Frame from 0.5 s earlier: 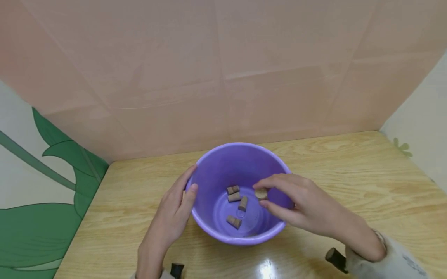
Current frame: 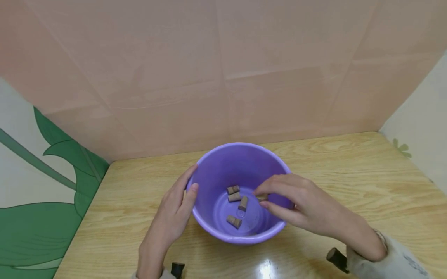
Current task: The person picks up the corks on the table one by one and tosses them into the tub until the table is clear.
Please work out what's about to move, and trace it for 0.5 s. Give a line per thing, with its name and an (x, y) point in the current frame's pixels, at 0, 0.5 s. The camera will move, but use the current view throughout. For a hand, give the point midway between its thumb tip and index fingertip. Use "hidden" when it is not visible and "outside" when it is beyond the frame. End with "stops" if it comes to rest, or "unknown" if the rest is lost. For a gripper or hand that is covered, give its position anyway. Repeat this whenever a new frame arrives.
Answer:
tan cork: (263, 197) (259, 214)

